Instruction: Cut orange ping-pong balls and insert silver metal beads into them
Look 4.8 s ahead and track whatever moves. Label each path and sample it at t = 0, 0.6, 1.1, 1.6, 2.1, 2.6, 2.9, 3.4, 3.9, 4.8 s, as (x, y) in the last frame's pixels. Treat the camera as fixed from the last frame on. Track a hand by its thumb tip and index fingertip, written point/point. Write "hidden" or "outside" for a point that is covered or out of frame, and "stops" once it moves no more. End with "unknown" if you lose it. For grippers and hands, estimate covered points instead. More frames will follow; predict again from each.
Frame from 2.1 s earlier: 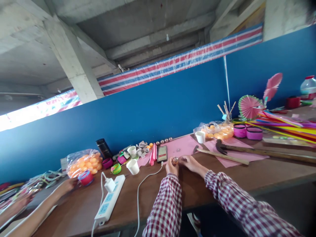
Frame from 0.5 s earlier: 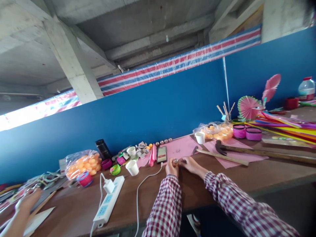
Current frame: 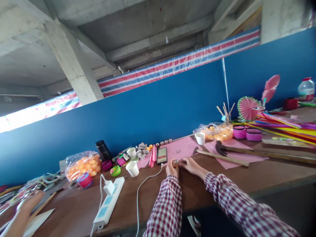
left hand: (177, 167)/(177, 161) (178, 167)/(177, 161) (177, 167)/(177, 161) (177, 167)/(177, 161) (178, 166)/(177, 161) (178, 165)/(177, 159) (178, 161)/(177, 159) (177, 162)/(175, 159) (179, 161)/(176, 158) (177, 159)/(177, 158)
right hand: (179, 164)/(178, 164) (179, 164)/(179, 163) (179, 164)/(177, 161) (179, 164)/(176, 161) (179, 164)/(177, 161) (179, 161)/(177, 159) (180, 160)/(177, 158) (179, 164)/(176, 158) (181, 162)/(176, 157) (179, 161)/(177, 155)

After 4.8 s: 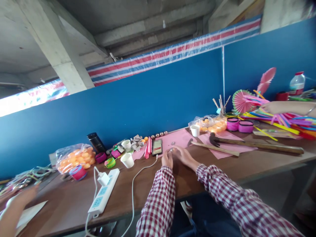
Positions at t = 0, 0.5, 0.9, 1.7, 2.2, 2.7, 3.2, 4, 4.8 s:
small hammer with light wooden handle: (211, 148) (211, 148) (211, 148) (211, 148) (196, 159) (195, 160) stops
left hand: (171, 151)/(171, 150) (173, 151)/(172, 150) (175, 152)/(171, 149) (175, 154)/(170, 149) (174, 154)/(171, 150) (174, 154)/(170, 150) (175, 157)/(172, 150) (176, 155)/(172, 151) (174, 153)/(172, 151)
right hand: (174, 152)/(172, 146) (175, 153)/(172, 147) (175, 154)/(172, 146) (207, 145)/(203, 145) (193, 159)/(187, 152) (191, 160)/(184, 151) stops

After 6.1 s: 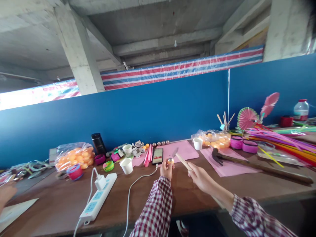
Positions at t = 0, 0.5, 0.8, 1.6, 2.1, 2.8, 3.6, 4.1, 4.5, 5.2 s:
small hammer with light wooden handle: (196, 176) (196, 175) (196, 176) (196, 176) (196, 176) (196, 177) (211, 163) (213, 167) stops
left hand: (173, 162)/(171, 159) (174, 164)/(170, 160) (174, 165)/(170, 159) (174, 168)/(172, 162) (176, 165)/(174, 162) (174, 162)/(174, 162) (175, 164)/(173, 162) (168, 161)/(165, 159) (167, 162)/(165, 160) (170, 163)/(168, 162)
right hand: (190, 172)/(185, 168) (190, 171)/(185, 167) (190, 172)/(185, 169) (190, 173)/(184, 168) (191, 173)/(185, 167) (191, 173)/(186, 168) (207, 159)/(204, 159) (178, 157)/(175, 157) (166, 160)/(166, 156) (174, 161)/(172, 161)

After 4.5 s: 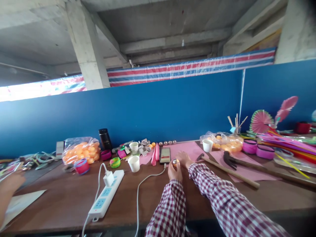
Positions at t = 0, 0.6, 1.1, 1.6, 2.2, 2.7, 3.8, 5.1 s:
orange ping-pong ball with silver beads: (175, 163) (177, 162) (180, 164) (180, 164) (181, 165) (181, 165) hidden (180, 164)
left hand: (178, 162)/(174, 160) (181, 163)/(178, 162) (183, 164)/(179, 161) (183, 166)/(180, 160) stops
right hand: (175, 160)/(175, 156) (183, 161)/(182, 161) (188, 160)/(185, 161) (191, 163)/(188, 163) (189, 164)/(187, 165) (189, 165)/(188, 166) (190, 164)/(189, 164) (188, 165)/(185, 165)

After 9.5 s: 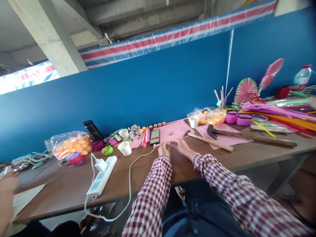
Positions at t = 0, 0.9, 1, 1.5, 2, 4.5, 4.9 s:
orange ping-pong ball with silver beads: (168, 144) (167, 144) (167, 144) (167, 145) (170, 134) (177, 134) (177, 134)
left hand: (170, 147)/(170, 142) (169, 143)/(168, 141) (168, 143)/(167, 141) (167, 143)/(165, 141) (168, 132)/(170, 131) (173, 129)/(178, 133) (174, 130)/(178, 134)
right hand: (171, 146)/(169, 144) (172, 143)/(169, 141) (172, 143)/(169, 141) (173, 144)/(170, 143) (174, 143)/(171, 140) (178, 137)/(178, 134) (179, 136)/(178, 135)

